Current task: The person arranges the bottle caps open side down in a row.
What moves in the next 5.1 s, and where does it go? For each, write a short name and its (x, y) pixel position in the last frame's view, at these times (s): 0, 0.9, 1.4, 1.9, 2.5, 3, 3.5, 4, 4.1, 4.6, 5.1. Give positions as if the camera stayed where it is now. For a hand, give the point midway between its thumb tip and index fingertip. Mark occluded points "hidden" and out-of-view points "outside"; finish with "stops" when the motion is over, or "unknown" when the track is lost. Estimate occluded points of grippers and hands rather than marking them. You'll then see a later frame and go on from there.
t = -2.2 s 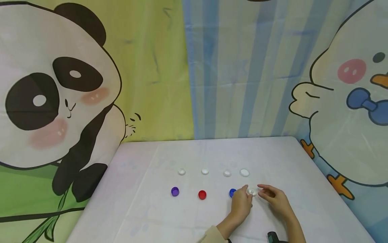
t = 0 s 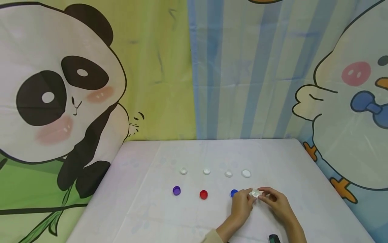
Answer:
white bottle cap with printed top: (255, 193) (256, 185) (255, 184) (255, 185) stops
left hand: (254, 194) (255, 186) (253, 186) (251, 187) (251, 189) stops

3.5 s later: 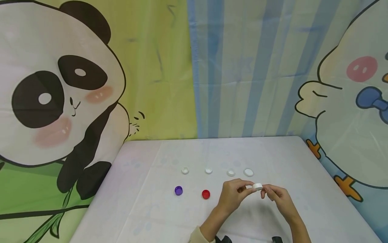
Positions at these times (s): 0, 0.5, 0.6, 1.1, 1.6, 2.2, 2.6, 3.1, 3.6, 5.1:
white bottle cap with printed top: (258, 186) (258, 190) (258, 191) (257, 191) (257, 188) (257, 189) (258, 190) (258, 192) (256, 194) hidden
left hand: (255, 189) (255, 192) (255, 192) (254, 192) (255, 190) (255, 191) (256, 192) (257, 193) (255, 197) (235, 193)
right hand: (262, 190) (260, 191) (260, 190) (259, 191) (259, 191) (259, 191) (261, 192) (260, 194) (257, 196) (240, 194)

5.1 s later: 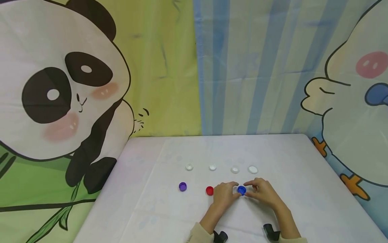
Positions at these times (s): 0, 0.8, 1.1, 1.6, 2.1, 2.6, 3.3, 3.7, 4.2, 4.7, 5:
blue bottle cap: (241, 190) (241, 190) (241, 185) (242, 180) stops
left hand: (239, 190) (239, 189) (238, 185) (239, 181) stops
right hand: (244, 191) (243, 191) (242, 187) (243, 183) stops

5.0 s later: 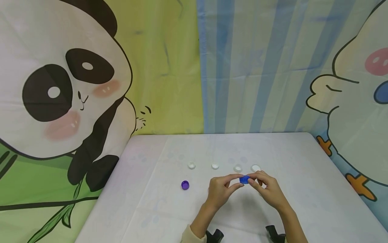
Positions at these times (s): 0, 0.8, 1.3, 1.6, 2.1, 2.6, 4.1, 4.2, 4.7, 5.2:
blue bottle cap: (244, 180) (245, 181) (245, 180) (245, 181) (245, 185) (243, 189) stops
left hand: (242, 181) (242, 182) (242, 182) (243, 183) (243, 186) (240, 190) (222, 182) (216, 180) (208, 187) (209, 189)
right hand: (246, 180) (247, 182) (246, 183) (247, 184) (247, 186) (243, 191) (241, 190) (238, 187) (216, 188) (213, 191)

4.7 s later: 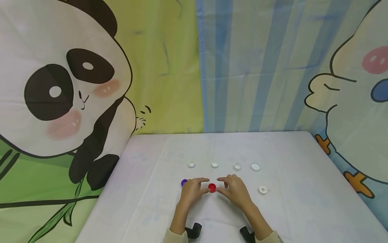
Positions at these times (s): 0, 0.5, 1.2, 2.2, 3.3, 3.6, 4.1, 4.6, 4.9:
red bottle cap: (212, 188) (213, 187) (213, 187) (216, 179) (214, 175) (216, 178) (217, 180) stops

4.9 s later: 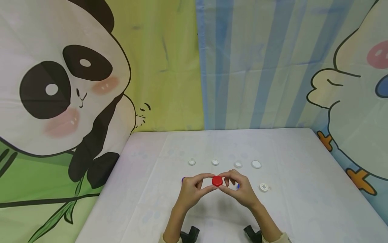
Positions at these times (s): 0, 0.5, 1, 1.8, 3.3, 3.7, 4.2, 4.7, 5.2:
red bottle cap: (217, 181) (212, 183) (212, 185) (215, 188) hidden hidden (216, 187) hidden hidden
purple bottle cap: (183, 180) (183, 180) (183, 180) (183, 180) (183, 180) (183, 180) (186, 182) (185, 179) (190, 175)
left hand: (214, 184) (209, 186) (209, 186) (212, 190) (178, 179) (181, 181) (182, 183) (182, 180) (186, 177)
right hand: (217, 184) (213, 186) (212, 188) (215, 191) (193, 176) (187, 179) (187, 182) (186, 180) (191, 177)

